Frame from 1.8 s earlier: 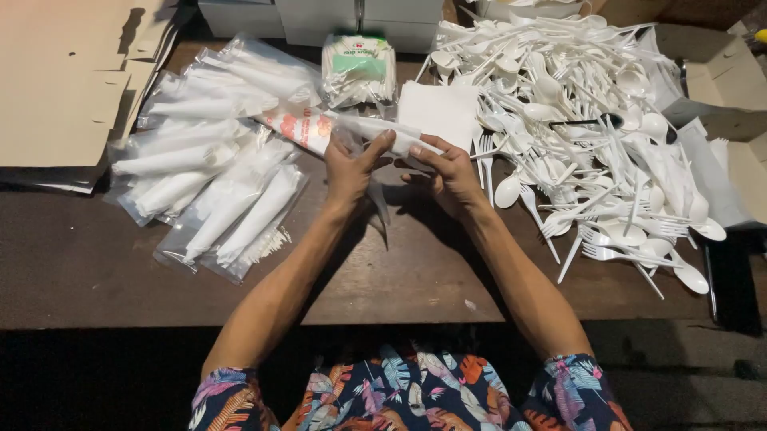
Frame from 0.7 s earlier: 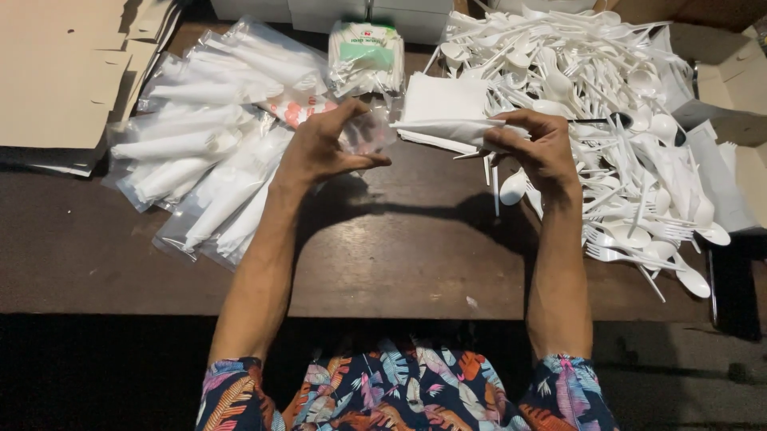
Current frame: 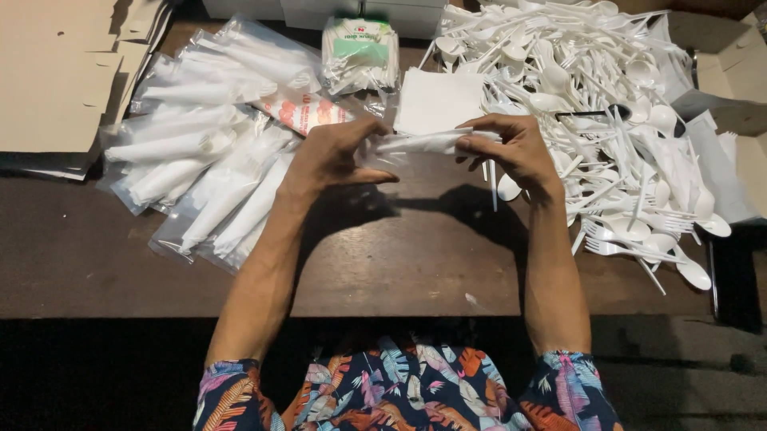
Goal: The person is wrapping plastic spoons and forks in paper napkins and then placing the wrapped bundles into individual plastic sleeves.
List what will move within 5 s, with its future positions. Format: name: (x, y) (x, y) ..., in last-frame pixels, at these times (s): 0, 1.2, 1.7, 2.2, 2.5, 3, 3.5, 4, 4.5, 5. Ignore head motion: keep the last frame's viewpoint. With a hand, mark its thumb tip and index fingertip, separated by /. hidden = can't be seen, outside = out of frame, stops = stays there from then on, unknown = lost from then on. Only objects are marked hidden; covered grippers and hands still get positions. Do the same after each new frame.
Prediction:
napkin-wrapped cutlery bundle: (431, 144) (402, 157) (383, 182) (360, 214) (360, 214) (364, 202) (365, 194) (378, 190) (384, 187) (383, 179)
clear plastic sleeve: (389, 150) (395, 164) (378, 186) (358, 223) (358, 223) (362, 208) (365, 200) (375, 194) (382, 192) (383, 181)
left hand: (388, 179)/(383, 135) (403, 153)/(403, 138) (409, 147)/(409, 132) (400, 134)/(398, 122) (390, 182)/(379, 171) (403, 183)/(402, 152) (399, 172)/(398, 136) (404, 163)/(398, 123) (409, 162)/(404, 125) (407, 163)/(403, 142)
right hand: (459, 143)/(462, 127) (439, 136)/(447, 123) (422, 145)/(428, 133) (409, 169)/(407, 159) (415, 178)/(414, 182) (416, 179)/(405, 168) (441, 169)/(432, 137) (416, 168)/(421, 159) (418, 163)/(421, 120) (410, 171)/(414, 124)

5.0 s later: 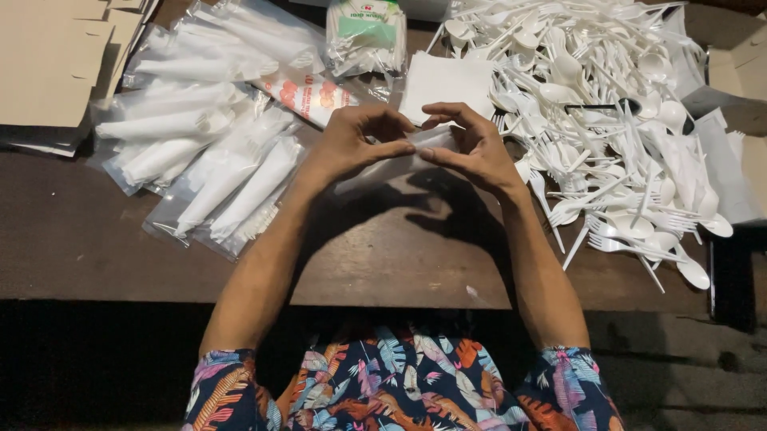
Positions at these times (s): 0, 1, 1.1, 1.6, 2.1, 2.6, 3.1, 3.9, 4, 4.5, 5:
napkin-wrapped cutlery bundle: (389, 165) (406, 151) (412, 144) (389, 100) (396, 104) (400, 96) (397, 94) (377, 93) (381, 95) (392, 102) (401, 116)
clear plastic sleeve: (389, 168) (406, 152) (412, 146) (389, 102) (396, 107) (400, 99) (397, 99) (377, 97) (381, 99) (388, 105) (399, 118)
paper-wrapped toothpick: hidden hidden hidden hidden hidden hidden hidden (495, 25) (519, 19) (507, 25) (472, 45)
left hand: (414, 150)/(411, 127) (409, 155)/(406, 145) (409, 153)/(407, 142) (380, 109)/(378, 95) (381, 112)/(380, 103) (387, 106)/(386, 95) (383, 104)/(382, 93) (370, 100)/(367, 89) (373, 104)/(370, 90) (385, 115)/(380, 96) (392, 124)/(387, 106)
right hand: (417, 158)/(423, 109) (429, 133)/(430, 126) (452, 114)/(440, 111) (374, 113)/(387, 116) (364, 79)/(369, 58) (401, 47)/(407, 46) (370, 84)/(383, 84) (508, 8)/outside (535, 3)/outside (527, 12)/outside (493, 32)/(509, 6)

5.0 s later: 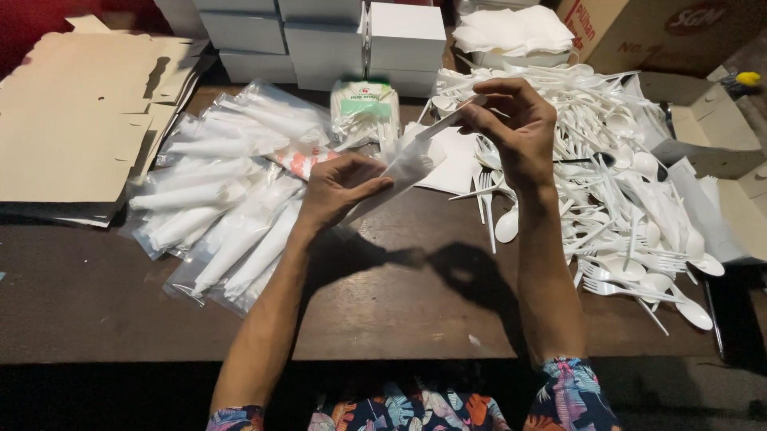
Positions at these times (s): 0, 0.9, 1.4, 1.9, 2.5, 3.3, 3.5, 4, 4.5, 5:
napkin-wrapped cutlery bundle: (395, 177) (399, 182) (397, 180) (396, 178) (394, 178) (393, 173) (391, 161) (405, 170) (468, 123) (320, 124)
clear plastic sleeve: (393, 180) (396, 187) (393, 185) (392, 183) (391, 183) (391, 177) (392, 164) (403, 173) (462, 123) (317, 124)
paper-wrapped toothpick: (449, 120) (426, 135) (418, 141) (404, 149) (401, 147) (406, 132) hidden hidden hidden hidden
left hand: (388, 184)/(383, 169) (390, 189)/(386, 170) (389, 188)/(386, 170) (389, 187)/(384, 168) (388, 183)/(383, 165) (387, 180)/(381, 165) (385, 175)/(377, 155) (386, 177)/(384, 167) (398, 210)/(377, 159) (394, 196)/(381, 193)
right hand: (465, 109)/(476, 90) (442, 128)/(455, 105) (431, 131)/(440, 110) (420, 133)/(426, 119) (421, 129)/(412, 110) (415, 135)/(414, 102) (404, 156)/(418, 100) (423, 148)/(424, 138) (489, 108)/(501, 102) (317, 116)/(330, 112)

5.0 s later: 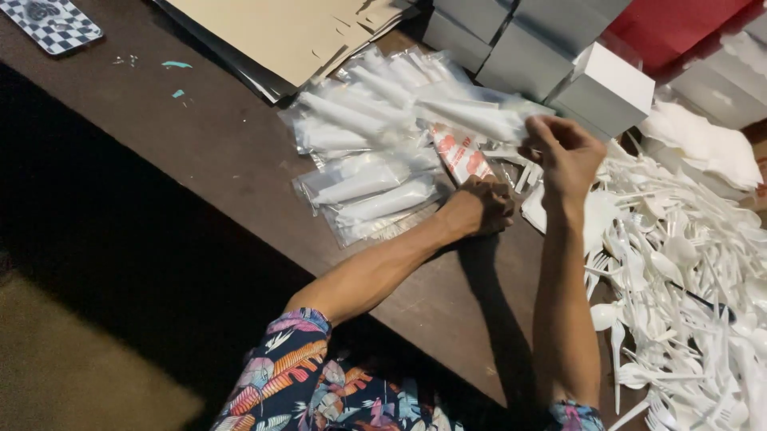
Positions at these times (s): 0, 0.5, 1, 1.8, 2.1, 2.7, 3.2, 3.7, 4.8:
napkin-wrapped cutlery bundle: (479, 119) (384, 103) (419, 87) stops
clear plastic sleeve: (477, 117) (384, 103) (419, 87) stops
white plastic spoon: hidden hidden hidden hidden hidden hidden hidden (766, 313) outside
left hand: (518, 221)/(505, 211) (496, 214)/(485, 209) (511, 211)/(505, 203) (505, 186)/(520, 188) (508, 191)/(522, 191) (595, 252)/(608, 245) (679, 306)/(685, 298) (760, 289)/outside (677, 321)/(698, 314)
right hand: (527, 116)/(537, 119) (430, 110)/(435, 110) (491, 120)/(500, 119) (681, 272)/(702, 274) (680, 273)/(681, 268) (698, 294)/(717, 281) (692, 316)/(694, 313) (765, 310)/outside outside

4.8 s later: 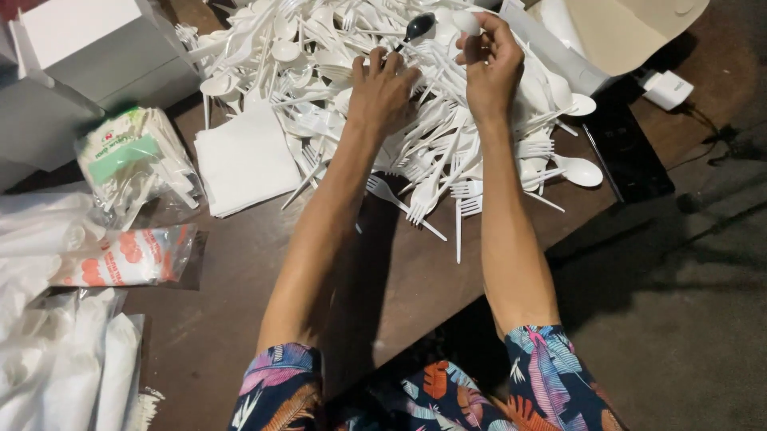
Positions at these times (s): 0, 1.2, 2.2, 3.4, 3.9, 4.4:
white plastic spoon: (472, 29) (490, 27) (457, 30) (309, 124) stops
black plastic spoon: (405, 41) (405, 41) (420, 31) (402, 29) stops
left hand: (413, 107)/(415, 80) (421, 95)/(412, 92) (400, 14)/(405, 0) (283, 175)/(276, 159) (277, 196)/(277, 184) (251, 203)/(257, 192)
right hand: (467, 34)/(471, 18) (462, 48)/(467, 33) (447, 45)/(454, 34) (319, 146)/(321, 143) (325, 167)/(333, 137) (313, 170)/(333, 132)

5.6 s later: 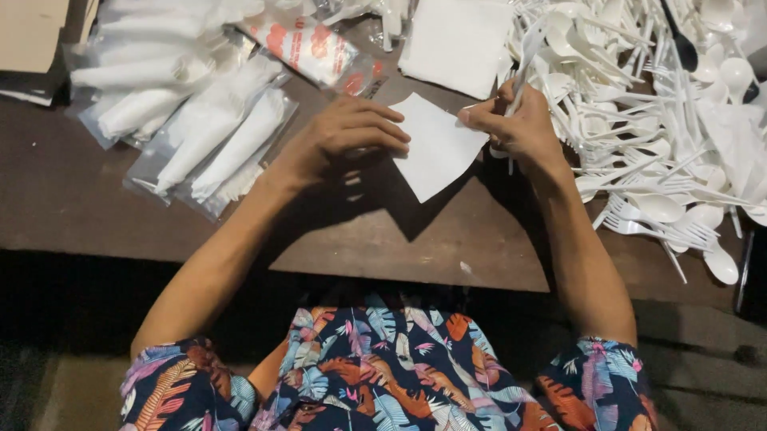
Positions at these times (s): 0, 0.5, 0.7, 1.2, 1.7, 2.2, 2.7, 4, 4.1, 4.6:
white plastic spoon: (523, 79) (484, 92) (498, 89) (472, 108) (472, 93) (423, 139) (406, 162) (403, 169) stops
white plastic fork: (527, 57) (487, 56) (501, 50) (447, 91) (349, 64) (303, 27) (352, 24) (407, 158) (405, 160) (405, 167)
white paper napkin: (436, 145) (416, 161) (416, 167) stops
left hand: (395, 158)/(401, 152) (379, 204)/(386, 192) (385, 144)/(396, 131) (394, 155)/(404, 98) (316, 41)/(329, 34) (291, 28)/(301, 19) (310, 32)/(315, 12) (365, 85)/(370, 80) (375, 110)/(375, 100) (415, 122)/(409, 98)
right hand: (461, 114)/(513, 104) (453, 136)/(473, 116) (458, 117)/(485, 107) (475, 112)/(470, 108) (474, 109)/(489, 91) (437, 148)/(430, 130) (424, 167)/(415, 152) (433, 153)/(428, 142) (429, 156)/(422, 147) (427, 169)/(424, 160)

